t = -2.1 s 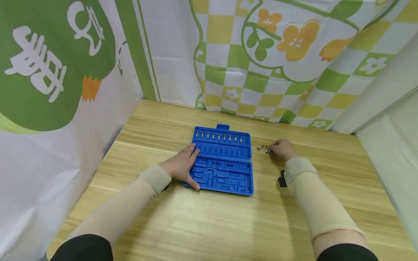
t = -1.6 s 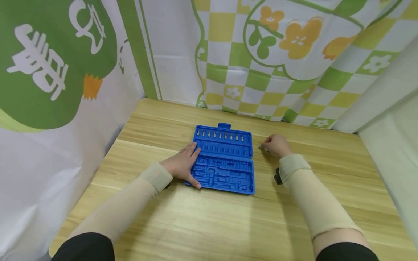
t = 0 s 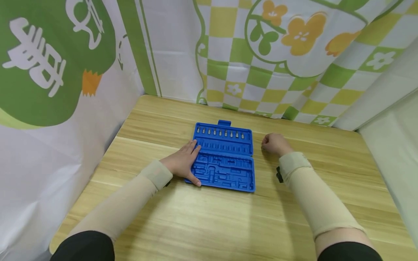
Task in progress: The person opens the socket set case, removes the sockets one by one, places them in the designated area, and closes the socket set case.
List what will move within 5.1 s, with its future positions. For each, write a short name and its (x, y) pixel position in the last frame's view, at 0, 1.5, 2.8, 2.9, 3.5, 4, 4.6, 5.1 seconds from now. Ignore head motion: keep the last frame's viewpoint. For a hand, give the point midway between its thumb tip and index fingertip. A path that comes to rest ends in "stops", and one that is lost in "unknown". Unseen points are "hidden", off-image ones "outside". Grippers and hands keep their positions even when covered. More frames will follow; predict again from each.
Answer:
small silver socket: (243, 136) (243, 136) (242, 136) (242, 136) (245, 134) (266, 137) (275, 148) (274, 148)
right hand: (266, 146) (248, 134) (246, 132) (246, 132) (250, 128) (269, 131) (277, 143) (277, 144)

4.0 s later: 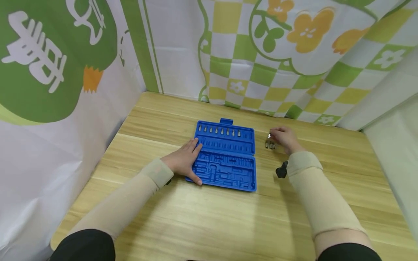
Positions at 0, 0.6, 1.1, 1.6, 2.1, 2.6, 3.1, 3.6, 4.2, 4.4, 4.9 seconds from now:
small silver socket: (269, 136) (278, 147) stops
right hand: (272, 130) (279, 142) (280, 143) unknown

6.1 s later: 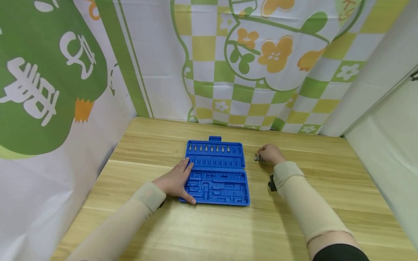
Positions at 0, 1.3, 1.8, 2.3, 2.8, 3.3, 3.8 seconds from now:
right hand: (261, 151) (241, 143) (230, 145) stops

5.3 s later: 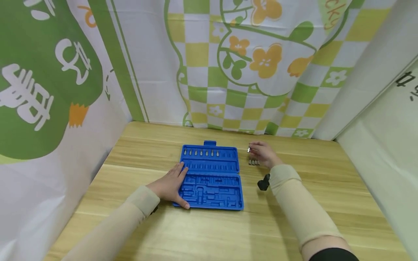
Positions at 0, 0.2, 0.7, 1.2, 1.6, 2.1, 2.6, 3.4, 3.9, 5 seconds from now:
small silver socket: (249, 150) (255, 151) (268, 157) (264, 162) stops
right hand: (251, 145) (257, 146) (270, 153) (265, 158) (263, 158) (264, 159) (264, 160) (259, 148) (226, 147) (222, 151)

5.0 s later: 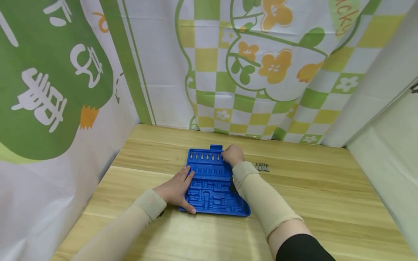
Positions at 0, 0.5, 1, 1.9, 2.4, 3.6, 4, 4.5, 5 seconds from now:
small silver socket: (223, 157) (225, 152) (242, 152) (268, 158) (271, 168) hidden (270, 169) stops
right hand: (228, 156) (229, 148) (244, 146) (269, 153) (274, 164) (243, 152) (226, 152) (223, 156) (222, 156)

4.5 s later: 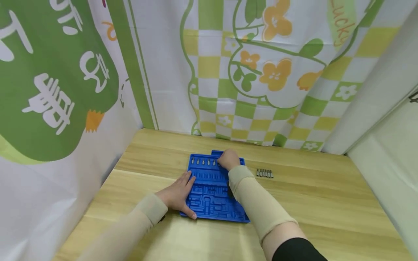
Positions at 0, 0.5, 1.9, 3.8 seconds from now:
small silver socket: (218, 162) (218, 163) (259, 157) (274, 174)
right hand: (224, 160) (223, 161) (262, 152) (274, 163)

